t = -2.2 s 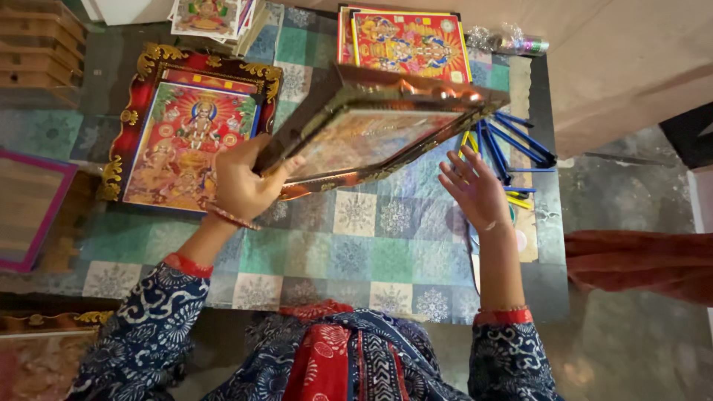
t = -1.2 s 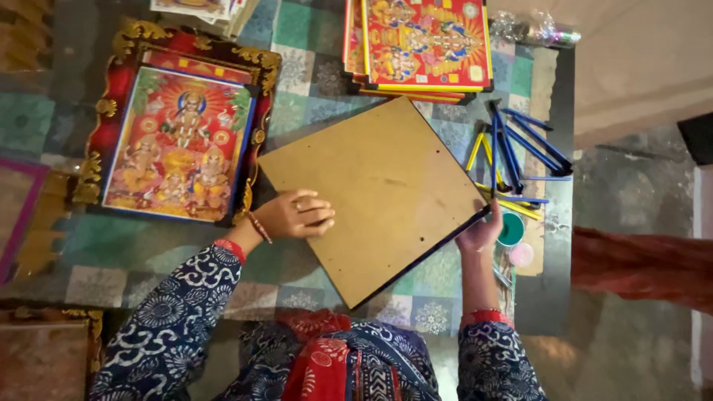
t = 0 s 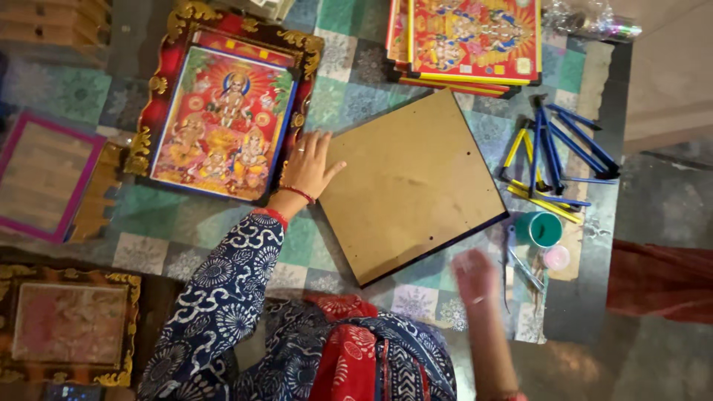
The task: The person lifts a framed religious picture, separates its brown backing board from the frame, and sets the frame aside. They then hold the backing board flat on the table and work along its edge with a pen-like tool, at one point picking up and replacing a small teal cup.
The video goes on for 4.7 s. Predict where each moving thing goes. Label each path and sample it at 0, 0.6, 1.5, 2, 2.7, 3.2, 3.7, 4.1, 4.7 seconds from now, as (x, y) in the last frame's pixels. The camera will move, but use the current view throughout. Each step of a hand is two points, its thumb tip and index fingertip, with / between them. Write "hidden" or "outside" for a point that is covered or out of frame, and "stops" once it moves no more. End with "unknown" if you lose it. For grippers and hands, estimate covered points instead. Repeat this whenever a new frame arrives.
brown backing board: (404, 186) (404, 186) (405, 185) (441, 250) (462, 58) (453, 37) (443, 46) (439, 63) (444, 74)
left hand: (345, 163)/(328, 131) (350, 156)/(328, 125) (344, 157)/(333, 149) (401, 253)/(414, 247) (398, 96)/(407, 92) (403, 100)/(415, 90) (381, 125)/(397, 84) (372, 119)/(382, 69) (369, 184)/(358, 141)
right hand: (480, 247)/(474, 246) (413, 267)/(400, 259) (411, 266)/(398, 261) (529, 275)/(502, 257) (609, 77)/(587, 71) (587, 71)/(546, 58) (552, 98)/(538, 103) (523, 107)/(531, 98) (448, 240)/(451, 231)

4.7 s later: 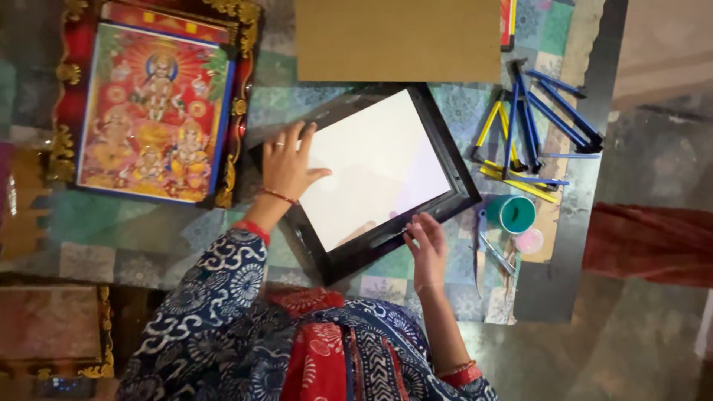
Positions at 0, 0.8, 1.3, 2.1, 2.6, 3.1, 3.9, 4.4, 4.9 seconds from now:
white-backed picture sheet: (370, 169) (368, 171) (218, 166) (129, 165) stops
clear glass pane: hidden hidden (366, 172) (350, 171) (347, 172) (350, 176) (361, 174) stops
left hand: (329, 173)/(311, 126) (321, 159)/(309, 136) (144, 170)/(137, 154) (297, 211)/(273, 192) (306, 204)/(277, 189) (316, 213)/(283, 196) (340, 208)/(323, 195) (337, 205)/(311, 192) (337, 204)/(305, 192)
right hand: (418, 228)/(421, 216) (414, 220)/(417, 208) (429, 230)/(430, 218) (420, 157)/(424, 143) (413, 150)/(413, 138) (415, 148)/(414, 145) (443, 146)/(440, 142) (433, 148)/(436, 142) (433, 152)/(438, 143)

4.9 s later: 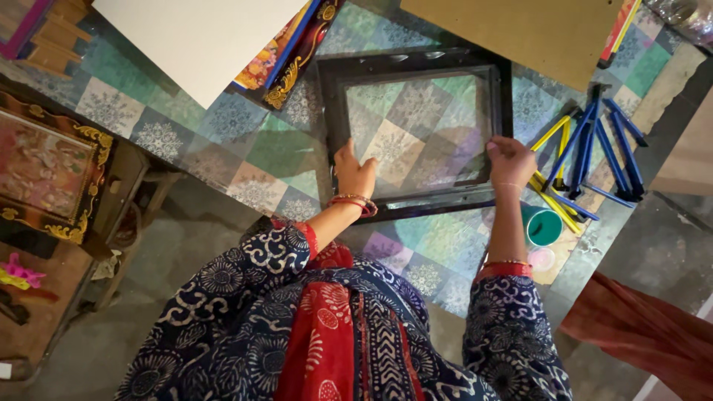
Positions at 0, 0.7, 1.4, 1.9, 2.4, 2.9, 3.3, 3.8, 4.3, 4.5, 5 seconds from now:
white-backed picture sheet: (203, 31) (203, 31) (203, 31) (203, 31) (199, 31) (286, 109) (415, 134) stops
left hand: (375, 154)/(349, 130) (381, 162)/(353, 135) (388, 166)/(360, 135) (203, 80)/(163, 81) (181, 120)/(170, 100) (226, 176)/(224, 158) (351, 180)/(343, 157) (355, 181)/(347, 166) (356, 182)/(346, 159) (355, 183)/(345, 147) (357, 184)/(348, 141)
right hand: (488, 139)/(496, 132) (488, 145)/(495, 136) (490, 141)/(495, 136) (427, 115)/(437, 98) (347, 68)/(358, 59) (383, 152)/(383, 146) (481, 180)/(491, 176) (490, 168)/(498, 163) stops

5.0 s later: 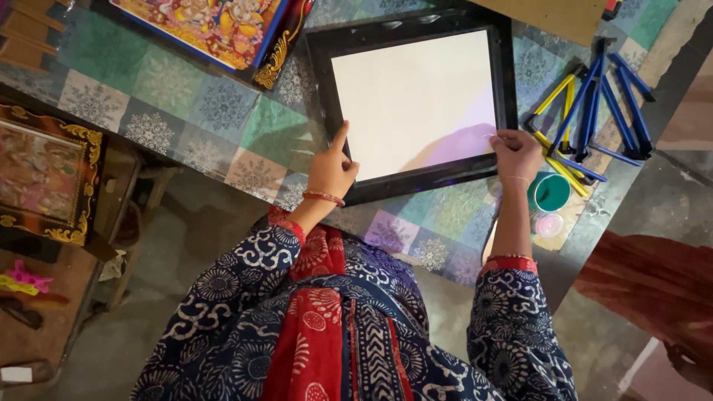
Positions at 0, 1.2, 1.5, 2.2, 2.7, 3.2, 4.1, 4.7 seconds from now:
black-backed picture frame: (413, 107) (413, 107) (413, 107) (414, 109) (414, 110) (420, 114) (427, 113) (427, 113)
brown backing board: (546, 14) (546, 14) (546, 14) (546, 14) (546, 14) (546, 14) outside (562, 124)
left hand: (357, 164)/(345, 119) (359, 158)/(336, 113) (358, 158)/(339, 113) (335, 147)/(310, 114) (319, 123)/(317, 93) (321, 88)/(323, 61) outside outside
right hand: (492, 136)/(501, 131) (494, 136)/(502, 131) (493, 136)/(501, 131) (521, 136)/(528, 129) (498, 167)/(505, 159) (485, 181)/(497, 176) (667, 3)/(663, 7) (691, 205)/(658, 169)

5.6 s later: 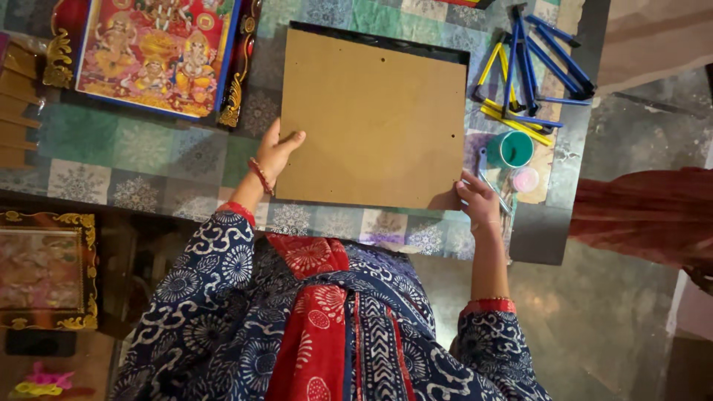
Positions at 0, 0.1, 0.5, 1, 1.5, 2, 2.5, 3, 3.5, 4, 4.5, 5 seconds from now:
brown backing board: (373, 119) (372, 121) (285, 167) (210, 194) (165, 189) (308, 115) (364, 104) (380, 102) (379, 110) (379, 112) (377, 105) (374, 108)
left hand: (304, 132)/(301, 114) (305, 134)/(302, 117) (182, 193)/(181, 218) (100, 238)/(113, 231) (43, 270)/(47, 254) (182, 102)/(180, 92) (267, 100)/(259, 85) (286, 121)/(283, 93) (286, 126)/(281, 99) (288, 122)/(283, 92) (315, 87)/(318, 53) (368, 61)/(374, 37)
right hand: (459, 182)/(460, 168) (460, 184)/(461, 170) (405, 224)/(404, 210) (348, 229)/(348, 212) (311, 233)/(311, 217) (431, 133)/(430, 113) (461, 159)/(462, 147) (466, 160)/(470, 148) (460, 173)/(462, 157) (452, 181)/(456, 161) (406, 197)/(411, 173) (389, 203)/(384, 177)

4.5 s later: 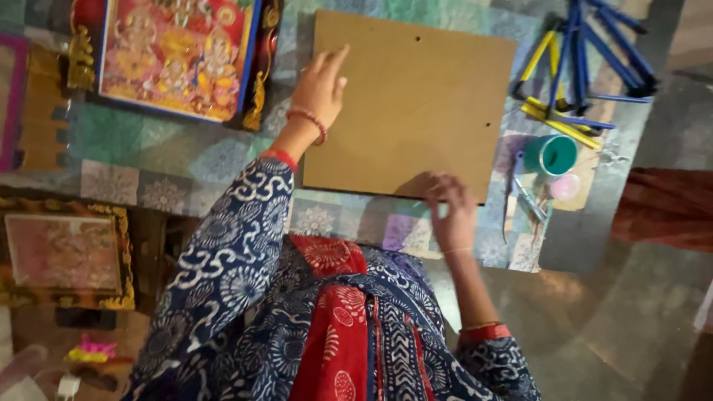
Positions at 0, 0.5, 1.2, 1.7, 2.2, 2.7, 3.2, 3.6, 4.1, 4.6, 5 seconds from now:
blue-handled knife: (513, 196) (513, 196) (513, 196) (513, 196) (513, 196) (519, 184) (573, 132) (565, 111) (559, 117) (552, 127) (577, 113)
left hand: (341, 83)/(345, 47) (399, 52)/(406, 24) (404, 82)/(404, 31) (413, 96)/(414, 33) (408, 67)/(409, 27) (344, 158)/(332, 117) (383, 202)/(396, 158) (385, 203)/(398, 159) (387, 203)/(398, 159) (388, 203)/(398, 159) (391, 199)/(399, 152)
right hand: (433, 201)/(440, 177) (415, 208)/(411, 181) (401, 211)/(409, 184) (399, 211)/(404, 188) (420, 203)/(430, 184) (503, 218)/(516, 211) (530, 152)/(529, 155) (519, 115)/(545, 114) (512, 115)/(544, 112) (520, 119)/(522, 121) (530, 112)/(536, 119)

